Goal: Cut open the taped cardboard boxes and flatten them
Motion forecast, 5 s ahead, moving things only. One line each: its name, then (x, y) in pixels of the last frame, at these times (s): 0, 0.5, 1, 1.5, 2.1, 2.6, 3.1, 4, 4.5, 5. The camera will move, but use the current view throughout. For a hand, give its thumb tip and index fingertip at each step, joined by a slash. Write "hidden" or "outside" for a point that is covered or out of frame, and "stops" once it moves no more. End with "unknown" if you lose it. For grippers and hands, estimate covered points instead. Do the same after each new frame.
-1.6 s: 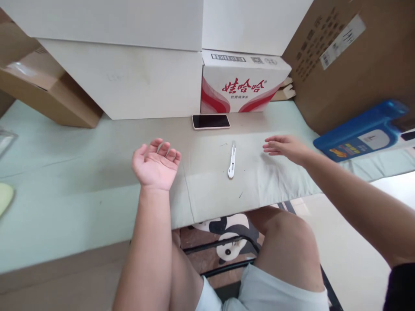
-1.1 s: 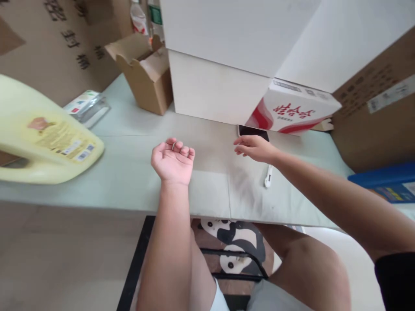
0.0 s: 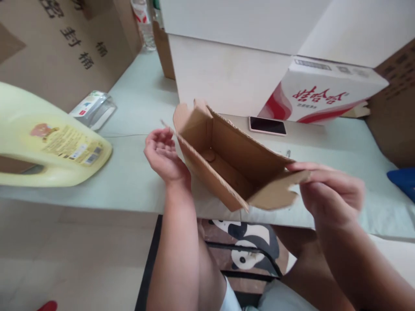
small taped brown cardboard box: (227, 160) (266, 161) (260, 168) (276, 180) (275, 179) (276, 180) (273, 182) (255, 151) (262, 152) (236, 157)
left hand: (148, 139)/(159, 134) (249, 143)/(240, 144) (258, 147)/(239, 146) (271, 167)/(260, 153) (268, 168)/(259, 157) (271, 170)/(258, 158) (270, 169)/(259, 155) (241, 159)/(228, 155) (256, 177)/(236, 169) (243, 176)/(234, 170)
right hand: (306, 180)/(294, 181) (314, 183)/(359, 161) (333, 195)/(326, 177) (362, 190)/(345, 192) (346, 189)/(342, 192) (346, 191)/(342, 192) (349, 192)/(342, 193) (344, 193)/(305, 180) (325, 197)/(309, 169) (304, 190)/(287, 177)

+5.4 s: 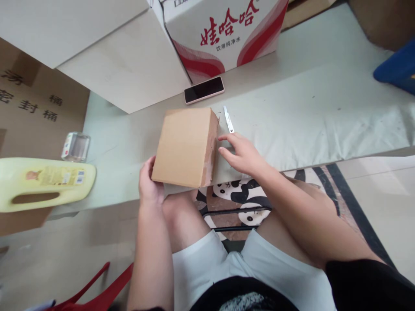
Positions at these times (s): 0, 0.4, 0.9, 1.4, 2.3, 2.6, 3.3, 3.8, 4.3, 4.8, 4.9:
small taped brown cardboard box: (187, 147) (189, 144) (185, 143) (198, 143) (199, 133) (195, 132) (193, 132) (194, 131) (196, 132) stops
white utility knife: (229, 122) (229, 122) (230, 126) (233, 134) (256, 129) (273, 132) (263, 141) (251, 152) (266, 145) (256, 153) (254, 152)
left hand: (150, 160)/(156, 158) (162, 163)/(166, 162) (154, 162)/(161, 160) (170, 160)/(168, 150) (183, 154)/(173, 143) (171, 154)/(178, 149) (166, 156)/(176, 148) (167, 155)/(176, 149) stops
right hand: (220, 150)/(216, 141) (211, 158)/(211, 142) (231, 147)/(231, 144) (232, 144)/(224, 131) (249, 123)/(242, 127) (252, 120)/(254, 132) (244, 136)/(237, 141) (229, 150)/(227, 151) (247, 143)/(241, 145) (236, 150)/(233, 152) (234, 151)/(231, 153)

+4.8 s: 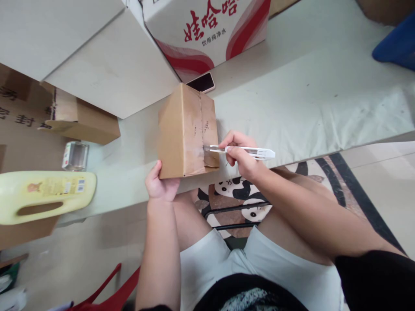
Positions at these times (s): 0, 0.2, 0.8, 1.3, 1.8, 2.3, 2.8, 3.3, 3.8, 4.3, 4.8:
white utility knife: (242, 152) (239, 152) (244, 149) (252, 144) (248, 151) (246, 154) (244, 156) (241, 155) (243, 153) (241, 151) (251, 145)
left hand: (160, 159)/(169, 154) (161, 158)/(168, 155) (208, 175)/(188, 141) (207, 168)/(189, 138) (199, 164)/(183, 136) (197, 164)/(181, 136) (197, 163)/(180, 135) (197, 163)/(180, 136) (197, 163)/(180, 135) (196, 160)/(178, 132) (183, 163)/(164, 135)
right hand: (225, 150)/(222, 152) (223, 151)/(220, 153) (216, 147)/(219, 153) (227, 141)/(219, 146) (217, 147)/(216, 149) (217, 149)/(214, 150) (214, 149)/(210, 149) (212, 150)/(208, 150) (215, 150)/(212, 150) (215, 142)/(210, 149) (231, 132)/(219, 144)

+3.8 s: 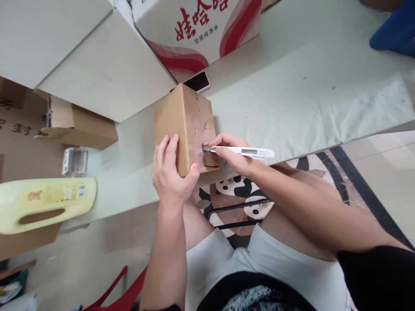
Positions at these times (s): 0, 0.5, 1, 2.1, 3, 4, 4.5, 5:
small taped brown cardboard box: (185, 127) (185, 126) (182, 130) hidden (182, 129) (185, 145) (175, 168) (179, 164)
white utility knife: (241, 151) (239, 150) (248, 143) (226, 148) hidden hidden hidden hidden
left hand: (195, 164)/(176, 137) (193, 161)/(174, 134) (180, 164)/(160, 137) unknown
right hand: (212, 150)/(210, 150) (212, 142)/(207, 149) (228, 131)/(216, 144) (234, 142)/(219, 129) (204, 172)/(200, 141) (220, 135)/(219, 140) (221, 142)/(213, 148) (215, 138)/(216, 145)

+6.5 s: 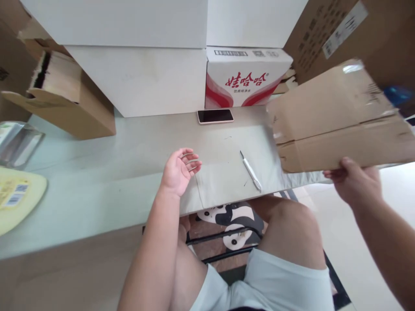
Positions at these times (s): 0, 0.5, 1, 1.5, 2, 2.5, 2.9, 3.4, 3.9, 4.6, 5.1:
small taped brown cardboard box: (246, 112) (288, 82) stops
small taped cardboard box with ragged flaps: (71, 99) (71, 99) (71, 99) (89, 116) (189, 171) (196, 161) (199, 165) (178, 127) (215, 150) (202, 166) (210, 165)
white utility knife: (251, 172) (251, 172) (251, 172) (251, 172) (251, 172) (251, 172) (251, 172) (251, 172) (250, 168) (248, 162) (303, 134)
left hand: (183, 149)/(190, 153) (174, 145)/(182, 150) (117, 161)/(128, 164) (62, 187)/(69, 187) (107, 159)/(130, 152) (154, 149)/(140, 138) (165, 148)/(173, 142) (159, 138)/(173, 143) unknown

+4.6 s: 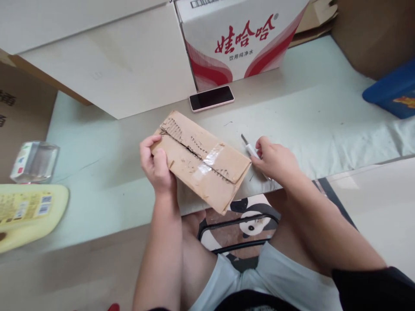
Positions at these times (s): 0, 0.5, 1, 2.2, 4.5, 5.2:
small taped cardboard box with ragged flaps: (201, 161) (205, 160) (201, 160) (204, 160) (213, 149) (209, 145)
white utility knife: (253, 153) (323, 117) (270, 196) (267, 212) hidden hidden
left hand: (160, 149)/(158, 141) (159, 150)/(160, 142) (160, 152)/(161, 141) (164, 151)/(164, 142) (151, 144)/(167, 149) (155, 148)/(167, 147)
right hand: (255, 156)/(256, 149) (300, 137)/(288, 119) (230, 181)/(226, 176) (233, 185)/(227, 187) (236, 181)/(229, 164) (243, 159)/(244, 144)

